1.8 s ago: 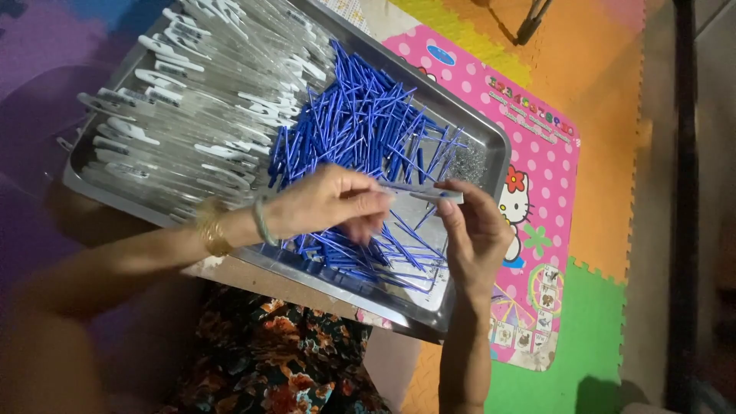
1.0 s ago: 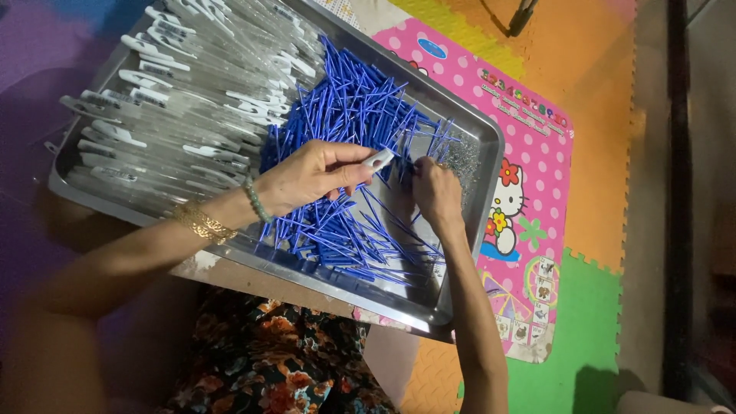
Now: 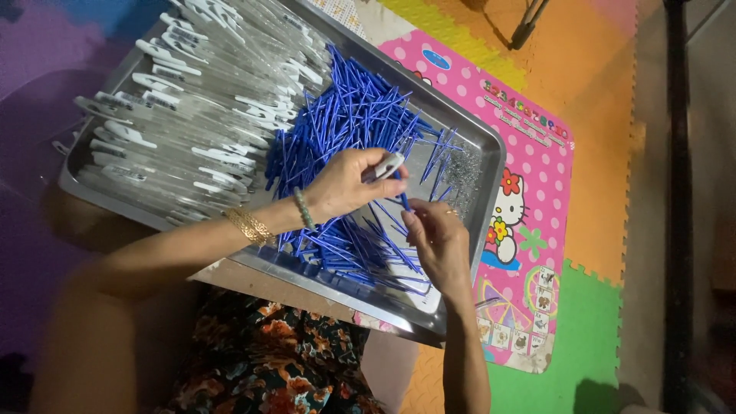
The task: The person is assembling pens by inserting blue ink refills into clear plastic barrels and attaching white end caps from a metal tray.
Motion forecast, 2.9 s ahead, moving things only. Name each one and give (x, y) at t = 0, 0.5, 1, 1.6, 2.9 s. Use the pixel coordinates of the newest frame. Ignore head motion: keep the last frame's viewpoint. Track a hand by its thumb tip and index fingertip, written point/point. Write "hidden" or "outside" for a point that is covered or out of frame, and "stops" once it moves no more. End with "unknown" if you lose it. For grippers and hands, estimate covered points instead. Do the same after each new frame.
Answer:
clear pen barrel with white clip: (384, 168) (386, 170) (387, 188) (384, 198) (382, 213)
short blue pen plunger: (404, 198) (418, 190) (426, 198) (448, 214) (437, 213)
left hand: (404, 192)/(405, 175) (403, 190)/(408, 164) (390, 193)/(409, 188) (393, 210)/(409, 196) (388, 229)/(409, 212)
right hand: (406, 215)/(406, 205) (442, 203)/(440, 195) (456, 204)/(451, 201) (451, 207)/(462, 178) (430, 219)/(442, 201)

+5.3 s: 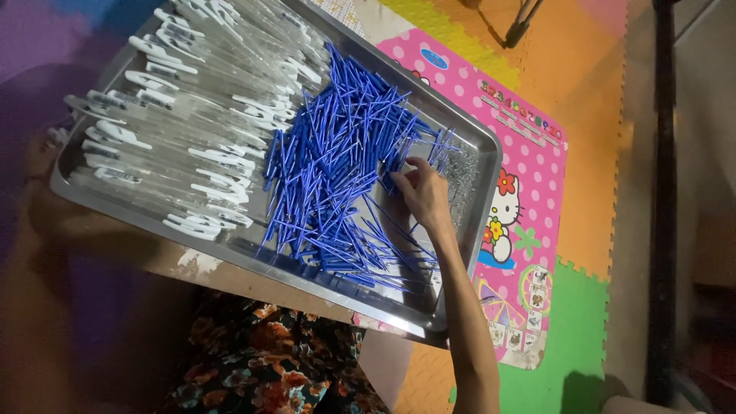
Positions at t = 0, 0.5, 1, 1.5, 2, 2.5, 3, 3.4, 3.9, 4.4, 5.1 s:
thin blue ink refill: hidden hidden hidden hidden (475, 219) (503, 252) (503, 259) (486, 256) (469, 263) (466, 263) (474, 258)
right hand: (394, 177)/(405, 163) (410, 188)/(412, 183) (447, 206)/(456, 201) (439, 223)/(443, 214) (431, 229)/(449, 230) (458, 244)/(473, 245) (455, 247)/(473, 247) (440, 247)/(456, 247) (439, 252)/(428, 247) (440, 253)/(433, 245) (448, 248)/(442, 237)

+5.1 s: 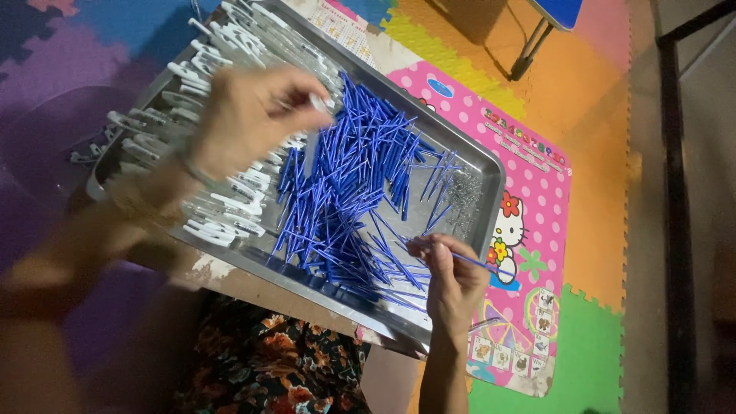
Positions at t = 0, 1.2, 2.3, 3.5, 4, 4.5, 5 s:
thin blue ink refill: (462, 256) (429, 207) hidden hidden hidden hidden hidden
clear pen barrel with white clip: (315, 103) (364, 206) (331, 183) (387, 233) (392, 241) stops
short blue pen plunger: hidden hidden hidden (412, 240) (443, 237) (438, 241) (431, 246)
left hand: (331, 127)/(330, 107) (374, 216)/(381, 204) (337, 203)/(349, 185) (401, 251)/(405, 237) (398, 248)/(413, 231) (398, 250)/(419, 231) (398, 250)/(420, 234)
right hand: (438, 246)/(432, 236) (396, 203)/(399, 192) (418, 214)/(419, 208) (387, 260)/(403, 241) (480, 238)/(479, 234) (467, 241)/(468, 236) (447, 242)/(452, 242)

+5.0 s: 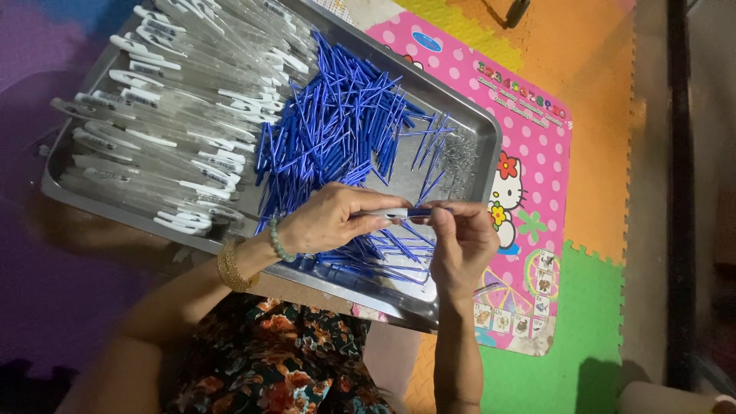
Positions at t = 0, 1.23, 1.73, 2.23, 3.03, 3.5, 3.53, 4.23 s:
thin blue ink refill: hidden hidden hidden hidden (418, 177) (400, 164) stops
right hand: (437, 208)/(443, 207) (463, 224)/(461, 209) (437, 215)/(440, 206) (434, 188)/(440, 181) (414, 199)/(421, 184) (417, 204)/(417, 200) (419, 205)/(418, 199) (431, 207)/(433, 195)

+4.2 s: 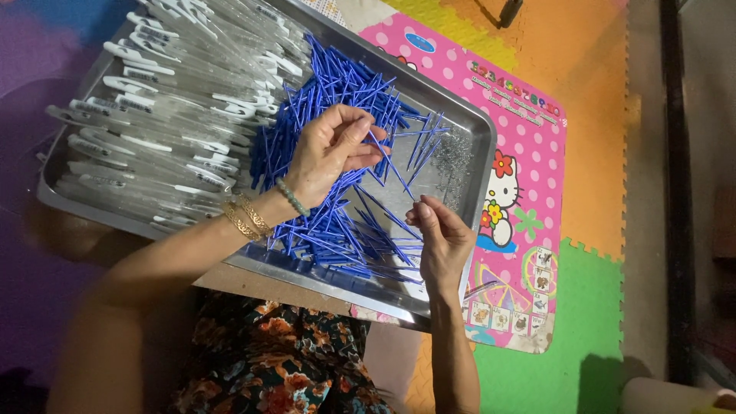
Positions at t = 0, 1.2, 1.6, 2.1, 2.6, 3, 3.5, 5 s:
thin blue ink refill: (393, 168) (388, 183) (400, 199) (428, 195) (453, 189) (469, 188) (462, 177) hidden
clear pen barrel with white clip: hidden hidden hidden hidden (327, 161) (364, 193) (363, 192) (367, 188)
left hand: (367, 123)/(373, 123) (386, 155)/(393, 151) (244, 121)/(240, 106) (236, 129)/(235, 111) (323, 163)/(335, 157) (362, 196)/(378, 186) (365, 199)/(382, 182) (369, 196)/(384, 176)
right hand: (424, 209)/(426, 197) (381, 209)/(384, 198) (382, 214)/(389, 199) (390, 207)/(387, 200) (390, 190)/(395, 181) (398, 189)/(406, 182) (393, 188)/(401, 182) (401, 193)/(408, 185)

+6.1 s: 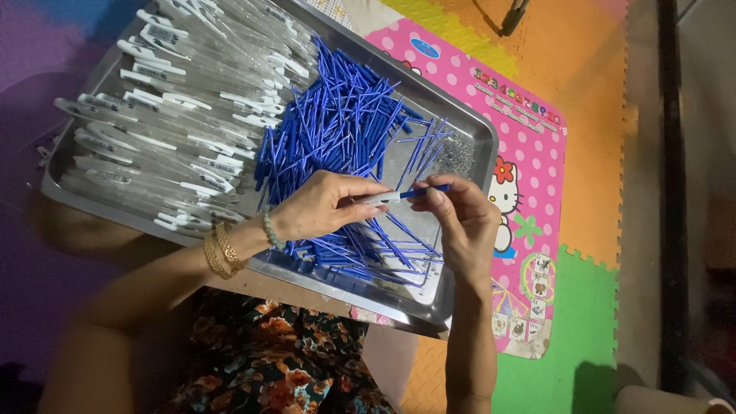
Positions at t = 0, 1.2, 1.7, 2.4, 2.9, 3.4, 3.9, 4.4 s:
clear pen barrel with white clip: (375, 200) hidden (35, 144) hidden hidden hidden hidden hidden
thin blue ink refill: hidden hidden hidden hidden hidden hidden (428, 207) (402, 169)

